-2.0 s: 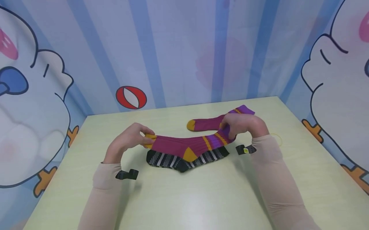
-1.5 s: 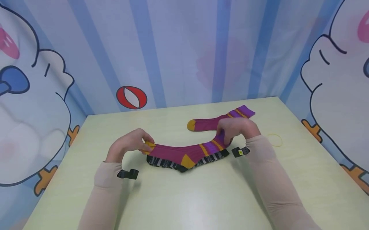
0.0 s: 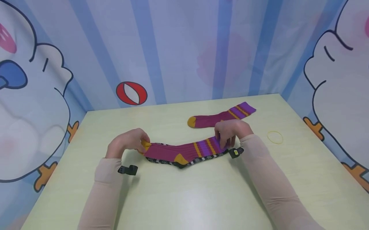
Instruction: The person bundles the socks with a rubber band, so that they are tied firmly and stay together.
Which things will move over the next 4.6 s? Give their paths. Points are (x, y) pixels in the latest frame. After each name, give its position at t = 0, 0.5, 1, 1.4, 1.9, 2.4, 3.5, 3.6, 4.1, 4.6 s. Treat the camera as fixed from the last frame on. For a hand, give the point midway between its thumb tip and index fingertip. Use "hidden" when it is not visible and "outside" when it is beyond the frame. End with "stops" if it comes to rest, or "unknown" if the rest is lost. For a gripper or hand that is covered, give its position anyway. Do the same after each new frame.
left hand: (150, 144) (150, 146) (151, 146) (152, 148) (152, 148) (152, 148) (169, 131) (173, 129) (185, 118) (189, 113)
right hand: (216, 143) (216, 143) (216, 142) (215, 142) (216, 142) (216, 143) (216, 123) (217, 119) (231, 107) (238, 105)

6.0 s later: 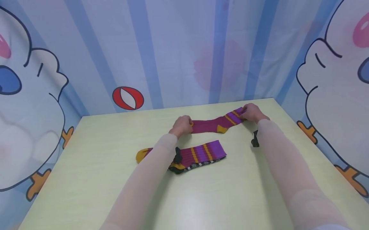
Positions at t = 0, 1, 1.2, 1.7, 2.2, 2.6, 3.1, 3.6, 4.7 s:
magenta sock with purple cuff and yellow toe: (219, 125) (220, 125) (220, 125) (220, 126) (219, 125) (219, 126) (212, 126) (201, 131) (184, 152)
left hand: (191, 126) (193, 125) (193, 125) (193, 125) (192, 124) (190, 123) (186, 121) (176, 120) (153, 137)
right hand: (235, 114) (236, 115) (236, 115) (235, 114) (237, 111) (240, 113) (234, 111) (230, 114) (220, 137)

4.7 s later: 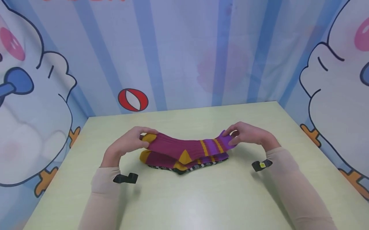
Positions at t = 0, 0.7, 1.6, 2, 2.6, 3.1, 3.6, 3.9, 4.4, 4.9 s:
magenta sock with purple cuff and yellow toe: (186, 151) (182, 158) stops
left hand: (156, 137) (153, 145) (150, 153) (150, 153) (150, 154) (150, 154) (151, 152) stops
right hand: (222, 138) (218, 145) (213, 146) stops

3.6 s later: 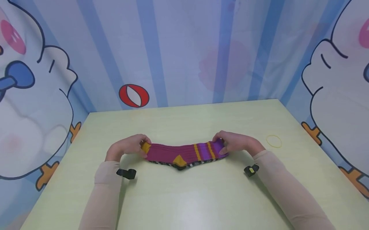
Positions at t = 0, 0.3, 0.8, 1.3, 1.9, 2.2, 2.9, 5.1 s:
left hand: (152, 148) (152, 147) (152, 148) (153, 148) (154, 146) (154, 145) (178, 134) (213, 153)
right hand: (213, 145) (213, 145) (213, 145) (213, 144) (214, 144) (214, 144) (226, 131) unknown

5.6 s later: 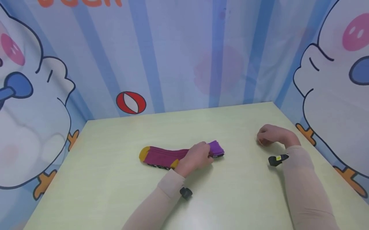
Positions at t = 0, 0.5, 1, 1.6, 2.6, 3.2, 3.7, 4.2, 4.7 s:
magenta sock with purple cuff and yellow toe: (179, 157) (178, 157) (177, 157) (177, 156) (173, 155) (170, 155) stops
black and white patterned socks: (168, 168) (168, 168) (168, 169) (188, 169) (186, 170) (183, 169) stops
yellow rubber band: (259, 141) (262, 140) (259, 137) (237, 138) (208, 143) (203, 146) (199, 149) (200, 150) (200, 155)
left hand: (208, 155) (208, 155) (207, 151) (204, 148) (202, 149) (200, 150) (198, 151) (197, 146) (198, 147)
right hand: (254, 139) (250, 133) (248, 131) (230, 136) (203, 138) (199, 140) (196, 142) (196, 148) (198, 150)

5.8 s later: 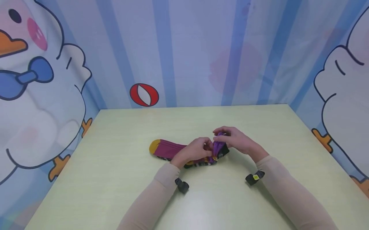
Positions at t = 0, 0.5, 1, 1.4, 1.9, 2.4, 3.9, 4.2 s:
yellow rubber band: (214, 157) hidden hidden hidden (216, 149) (218, 150) (233, 133) (228, 130)
left hand: (210, 149) (211, 142) (215, 146) (210, 144) (209, 143) (209, 144) (208, 141) (206, 137)
right hand: (211, 133) (216, 131) (210, 134) (210, 135) (213, 149) (222, 157) (229, 121) (220, 120)

